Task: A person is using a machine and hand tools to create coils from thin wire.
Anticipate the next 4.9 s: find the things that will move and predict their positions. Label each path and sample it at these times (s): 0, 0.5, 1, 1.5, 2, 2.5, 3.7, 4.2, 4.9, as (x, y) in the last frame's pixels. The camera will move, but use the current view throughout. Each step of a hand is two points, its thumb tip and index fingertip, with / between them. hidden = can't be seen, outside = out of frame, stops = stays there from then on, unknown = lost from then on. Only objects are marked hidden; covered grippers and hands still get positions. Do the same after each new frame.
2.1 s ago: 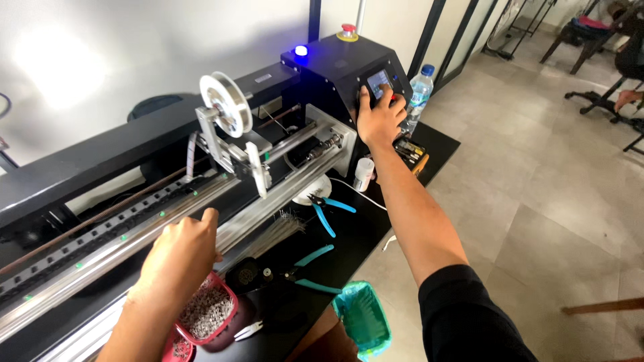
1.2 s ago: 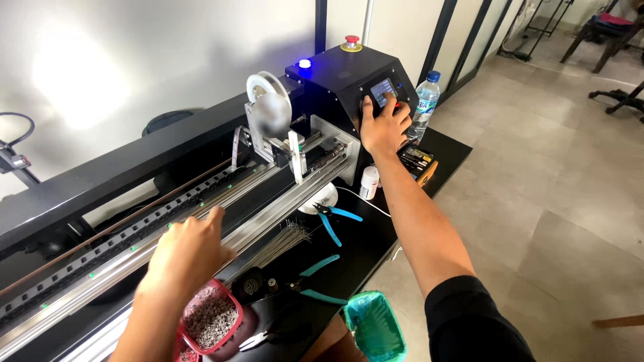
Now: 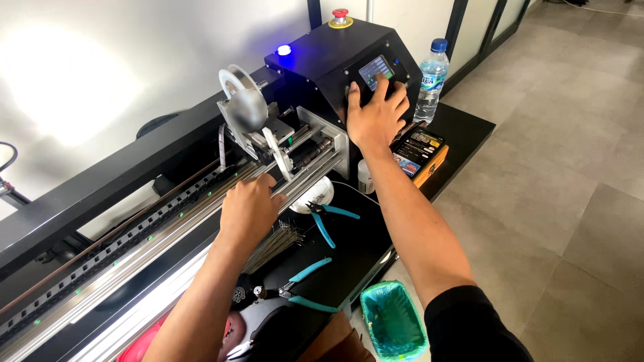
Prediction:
small blue-handled flush cutters: (324, 214) (324, 214) (324, 214) (324, 214) (324, 214) (324, 214) (324, 214) (318, 217) (337, 187)
left hand: (277, 199)/(269, 187) (275, 188)/(270, 195) stops
right hand: (357, 85)/(379, 79) (355, 88)/(369, 77) (355, 90)/(369, 77) (356, 91)/(372, 79) (358, 91)/(377, 77) (359, 91)/(377, 78) (356, 95)/(380, 78) (314, 229)/(321, 197) (330, 186)/(321, 179)

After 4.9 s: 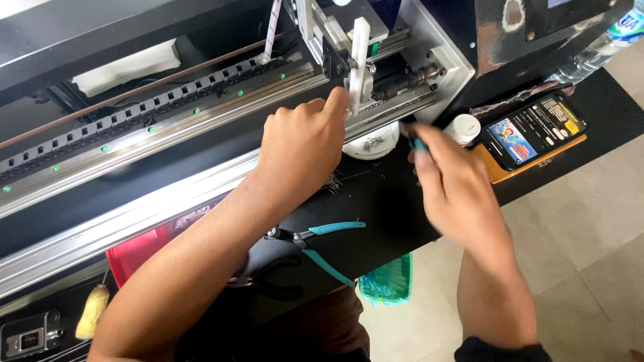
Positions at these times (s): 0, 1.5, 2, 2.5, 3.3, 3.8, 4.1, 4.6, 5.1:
small blue-handled flush cutters: (418, 147) (385, 118) (374, 118) (402, 137) hidden hidden hidden hidden hidden
right hand: (419, 152)/(406, 130) (379, 116)/(367, 112) (368, 117)/(365, 113) (399, 148)/(399, 123) unknown

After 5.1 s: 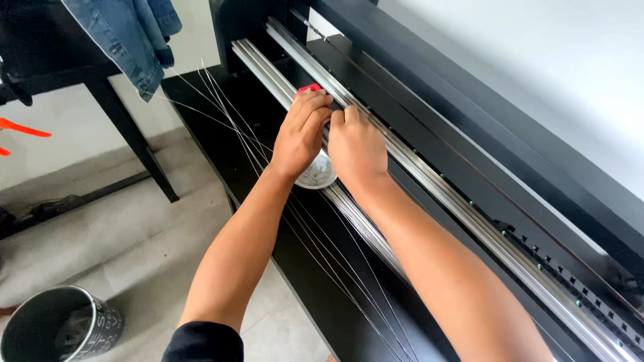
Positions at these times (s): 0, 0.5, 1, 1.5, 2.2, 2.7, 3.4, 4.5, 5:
red sliding wire clamp: (310, 92) (314, 88) (315, 87) (318, 87) (322, 89) (313, 97) (317, 99) (270, 102) hidden
long thin wire strand: hidden hidden hidden hidden (387, 161) (386, 175) (395, 191) hidden hidden
left hand: (331, 113)/(331, 110) (334, 113)/(333, 110) (335, 114)/(333, 111) (335, 113)/(333, 111) (335, 111)/(333, 94) (298, 122)/(290, 130) (297, 131)/(296, 95) (256, 139)/(249, 110) unknown
right hand: (340, 123)/(342, 122) (341, 125)/(344, 120) (340, 121)/(340, 118) (337, 120)/(335, 125) (334, 122)/(332, 119) (315, 150)/(311, 132) (313, 126)/(335, 117) (373, 214)/(375, 194) (332, 242)/(321, 231)

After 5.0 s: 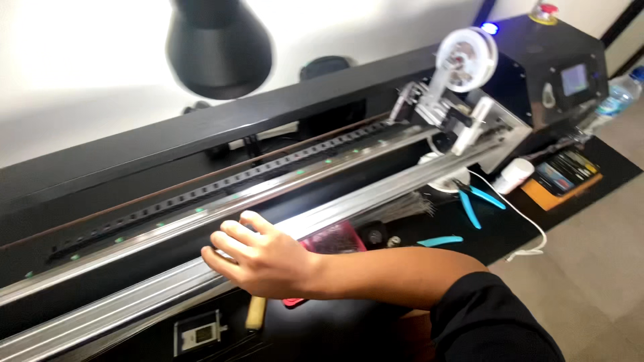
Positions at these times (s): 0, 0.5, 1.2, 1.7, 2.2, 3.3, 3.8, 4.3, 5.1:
red sliding wire clamp: hidden hidden (188, 136) (202, 135) (204, 129) hidden hidden hidden hidden
long thin wire strand: hidden hidden (288, 194) (300, 187) (301, 185) hidden hidden hidden hidden
right hand: (220, 256)/(211, 250) (260, 246)/(239, 224) (201, 180)/(217, 157) (215, 156)/(238, 144) (212, 154)/(237, 141) (359, 299)/(344, 281) outside outside unknown

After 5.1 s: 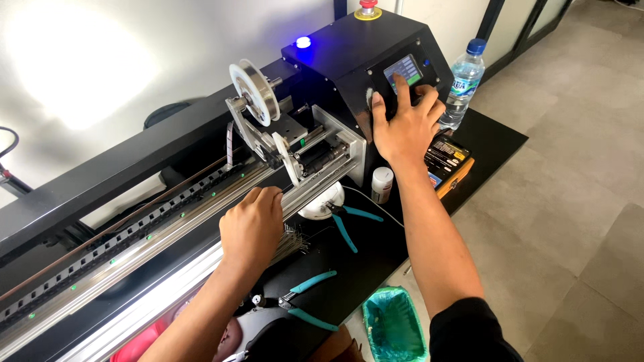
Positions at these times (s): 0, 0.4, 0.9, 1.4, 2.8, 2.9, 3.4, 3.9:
black-handled pliers: (252, 354) (252, 354) (252, 354) (252, 354) outside outside outside outside
left hand: (276, 195)/(277, 197) (264, 204)/(262, 207) (202, 244)/(195, 243) (87, 325)/(85, 313) outside outside outside outside
right hand: (378, 98)/(397, 82) (374, 101)/(418, 77) (379, 100)/(424, 72) (254, 284)/(251, 281) outside outside outside outside

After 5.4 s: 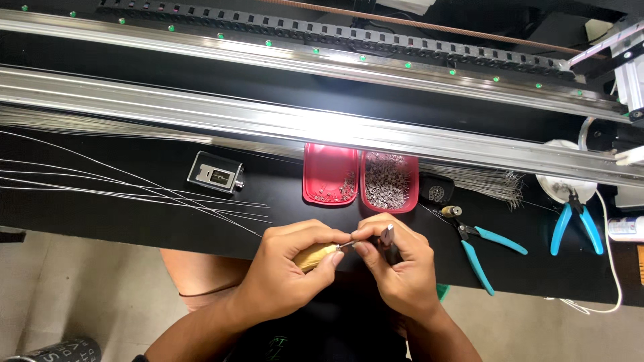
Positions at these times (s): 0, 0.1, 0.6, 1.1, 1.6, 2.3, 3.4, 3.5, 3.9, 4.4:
black-handled pliers: (387, 244) (389, 238) (354, 249) (358, 246) (347, 246) (353, 249) (416, 276) (416, 275) (456, 255) (427, 259)
yellow-handled coiling rod: (317, 256) (320, 253) (314, 252) (311, 247) (314, 249) (320, 252) (332, 272) (333, 272) (322, 226) (314, 190)
small wire coil: (349, 243) (351, 239) (343, 234) (340, 230) (341, 232) (346, 236) (368, 274) (369, 274) hidden hidden
left hand: (339, 254)/(352, 239) (340, 251)/(352, 237) (334, 243)/(342, 233) (329, 240)/(336, 231) (331, 241)/(338, 234) (338, 249)/(343, 234) (353, 276)/(370, 276) (352, 275)/(371, 275) (360, 212)/(382, 181) (321, 193)/(317, 185)
right hand: (357, 241)/(355, 239) (356, 241)/(361, 221) (358, 254)/(344, 227) (363, 255)/(346, 233) (353, 257)/(341, 235) (360, 256)/(344, 247) (374, 284)/(378, 265) (374, 285)/(379, 265) (415, 257)/(421, 251) (391, 262)/(393, 256)

